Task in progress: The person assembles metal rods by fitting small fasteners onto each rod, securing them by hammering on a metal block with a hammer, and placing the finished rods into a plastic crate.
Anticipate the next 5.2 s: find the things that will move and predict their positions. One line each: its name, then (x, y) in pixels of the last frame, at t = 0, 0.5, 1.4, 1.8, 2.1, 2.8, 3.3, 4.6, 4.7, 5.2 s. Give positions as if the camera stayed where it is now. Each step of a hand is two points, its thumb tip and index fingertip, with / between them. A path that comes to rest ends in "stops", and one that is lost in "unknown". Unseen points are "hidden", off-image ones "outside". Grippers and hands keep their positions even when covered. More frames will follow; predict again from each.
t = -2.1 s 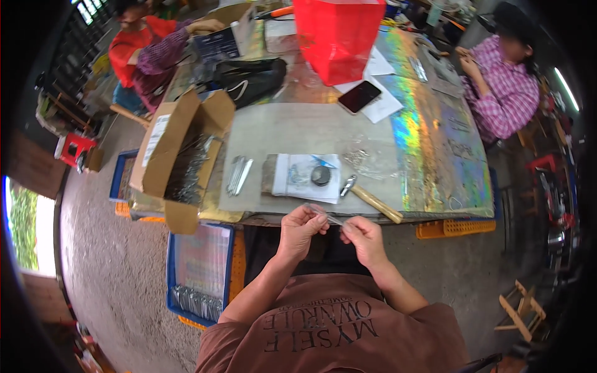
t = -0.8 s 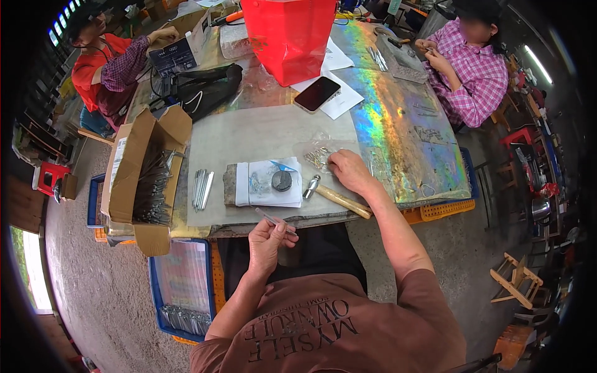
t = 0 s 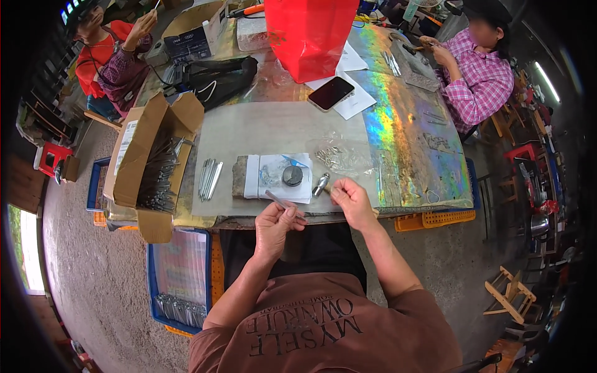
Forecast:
ball-peen hammer with wooden handle: (331, 190) (331, 190) (331, 190) (341, 196) (340, 197) (347, 183) (350, 141) (344, 194) stops
slim metal rod: (285, 205) (285, 206) (283, 204) (263, 174) (273, 169) (289, 169) (292, 165) (259, 162) (257, 163) (199, 171)
small metal fastener: (333, 187) (308, 213) (307, 211) hidden hidden hidden hidden hidden hidden hidden
left hand: (293, 208)/(296, 207) (289, 207)/(292, 204) (285, 202)/(289, 201) (272, 173)/(276, 173) (280, 167)/(283, 168) (291, 171)/(289, 168) (292, 171)/(291, 166) (271, 163)/(274, 165) (268, 163)/(272, 165) (209, 177)/(208, 177)
right hand: (333, 188)/(333, 192) (312, 212)/(312, 217) (317, 207)/(317, 206) (354, 208)/(358, 198) (351, 210)/(356, 203) (358, 206)/(352, 187) (370, 179)/(372, 138) (351, 203)/(342, 193) (351, 202)/(342, 194) (367, 191)/(367, 181)

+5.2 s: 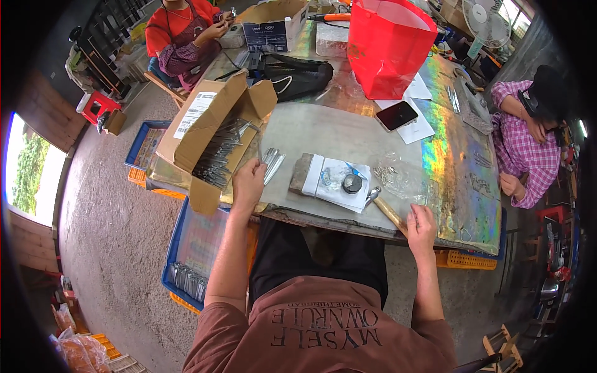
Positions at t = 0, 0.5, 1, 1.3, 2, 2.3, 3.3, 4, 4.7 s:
slim metal rod: hidden hidden hidden hidden (260, 171) (313, 207) (343, 231) (339, 229) (336, 228)
left hand: (267, 165)/(265, 165) (269, 172)/(264, 172) (232, 167)/(234, 164) (232, 163)/(233, 163) (249, 168)/(250, 162) (290, 197)/(290, 193) (340, 237)/(343, 231) stops

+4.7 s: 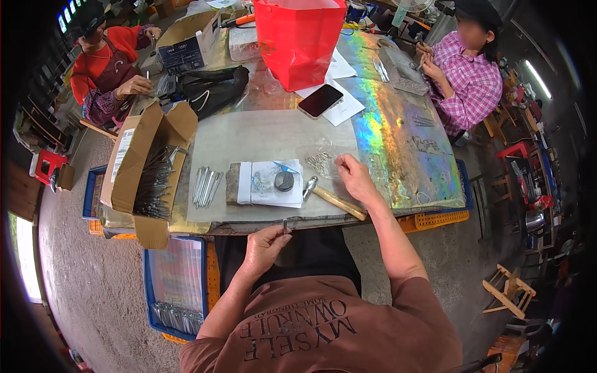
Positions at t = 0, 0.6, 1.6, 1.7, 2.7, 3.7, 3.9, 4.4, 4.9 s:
ball-peen hammer with wooden handle: (334, 200) (334, 200) (334, 200) (334, 200) (334, 200) (331, 200) (337, 196) (326, 158) (328, 140)
slim metal rod: (285, 228) (294, 222) (274, 219) (274, 219) (272, 213) (265, 173) (277, 173) (284, 172) (283, 172)
small metal fastener: (337, 163) (304, 223) (298, 231) (298, 231) hidden hidden hidden hidden hidden
left hand: (288, 237)/(288, 231) (299, 227)/(301, 225) (275, 219)/(280, 217) (276, 219)/(280, 217) (274, 212)/(278, 211) (271, 171)/(273, 172) (279, 175)/(276, 172) (283, 177)/(281, 173) (284, 177)/(282, 174)
right hand: (341, 167)/(343, 166) (309, 217)/(308, 222) (302, 231)/(302, 238) (301, 231)/(302, 238) (308, 222)/(307, 226) (340, 215)/(342, 212) (342, 215)/(343, 209) (344, 190)/(338, 153) (353, 179)/(342, 137)

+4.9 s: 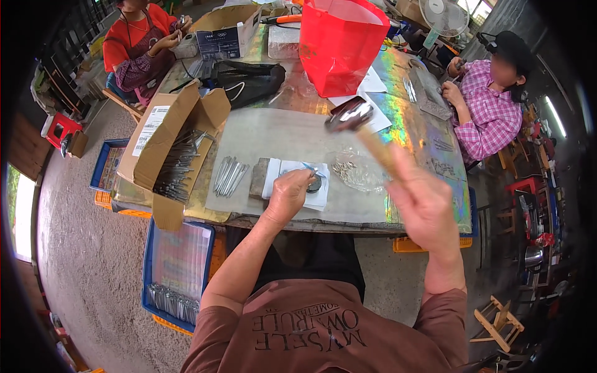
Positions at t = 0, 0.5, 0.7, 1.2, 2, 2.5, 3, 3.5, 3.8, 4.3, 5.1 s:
ball-peen hammer with wooden handle: (377, 149) (368, 181) (364, 200) (353, 201) stops
slim metal rod: (311, 173) (314, 175) (314, 174) (290, 171) (225, 172) (223, 175) (223, 175) (223, 175) (223, 175) hidden hidden
slim metal rod: hidden hidden hidden hidden hidden hidden hidden hidden hidden (224, 177) (303, 225)
left hand: (313, 179)/(311, 175) (314, 180)/(312, 177) (314, 179)/(312, 174) (294, 177)/(293, 173) (235, 181)/(229, 183) (190, 171)/(191, 171) (191, 165)/(190, 161) (197, 165)/(199, 164) (201, 168)/(203, 165) (219, 170)/(221, 167) (310, 229)/(314, 227)
right hand: (388, 189)/(388, 149) (378, 207)/(379, 174) (372, 216)/(367, 195) (360, 211)/(357, 204) (367, 206)/(366, 199) (365, 209)/(364, 203) (365, 211)/(362, 205) (362, 214)/(360, 208) (361, 214)/(359, 209) (355, 216)/(353, 211) (328, 232)/(323, 234)

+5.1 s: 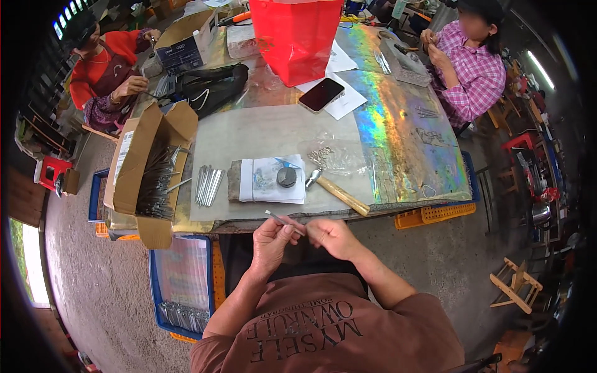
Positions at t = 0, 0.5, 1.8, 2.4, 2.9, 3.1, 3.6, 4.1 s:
small metal fastener: hidden hidden (322, 202) (304, 223) (301, 227) (300, 227) (299, 227) (297, 223)
left hand: (291, 225)/(296, 222) (282, 225)/(285, 223) (301, 226)/(305, 223) (296, 225)/(300, 226) (280, 218)/(284, 217) stops
right hand: (312, 225)/(309, 227) (330, 163)/(331, 163) (323, 201)/(321, 205) (307, 224)/(310, 226) (304, 226)/(304, 233) (303, 227)/(304, 234) (302, 226)/(303, 234) (300, 221)/(303, 228)

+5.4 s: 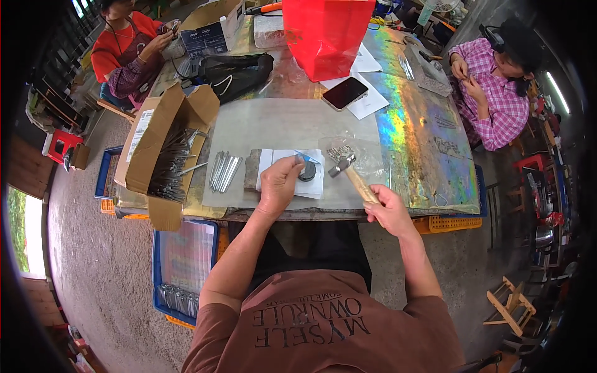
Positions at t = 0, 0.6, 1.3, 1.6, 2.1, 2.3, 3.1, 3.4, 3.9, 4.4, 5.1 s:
ball-peen hammer with wooden handle: (361, 186) (370, 135) (324, 168) (365, 173) (353, 192) stops
slim metal rod: (299, 163) (301, 163) (305, 163) (304, 162) (296, 163) (281, 166) (216, 167) (214, 172) (214, 172) (214, 172) hidden
slim metal rod: (193, 168) (193, 168) (193, 168) (193, 168) (193, 168) (193, 168) (193, 168) (213, 177) (255, 194) (309, 215) (311, 228)
left hand: (299, 164)/(299, 164) (304, 167)/(301, 164) (308, 169)/(307, 164) (306, 167)/(304, 163) (300, 166)/(297, 163) (285, 173)/(282, 170) (230, 174)/(224, 177) (208, 167)/(204, 167) (199, 164)/(199, 161) (301, 222)/(299, 215) (306, 228)/(303, 223)
right hand: (363, 204)/(364, 200) (383, 179)/(388, 135) (377, 183)/(378, 147) (376, 196)/(373, 168) (360, 200)/(351, 186) (359, 201)/(351, 190) (366, 197)/(366, 187) (368, 196)/(367, 188) (367, 197)/(365, 190) (332, 216)/(331, 209) (328, 222)/(329, 222)

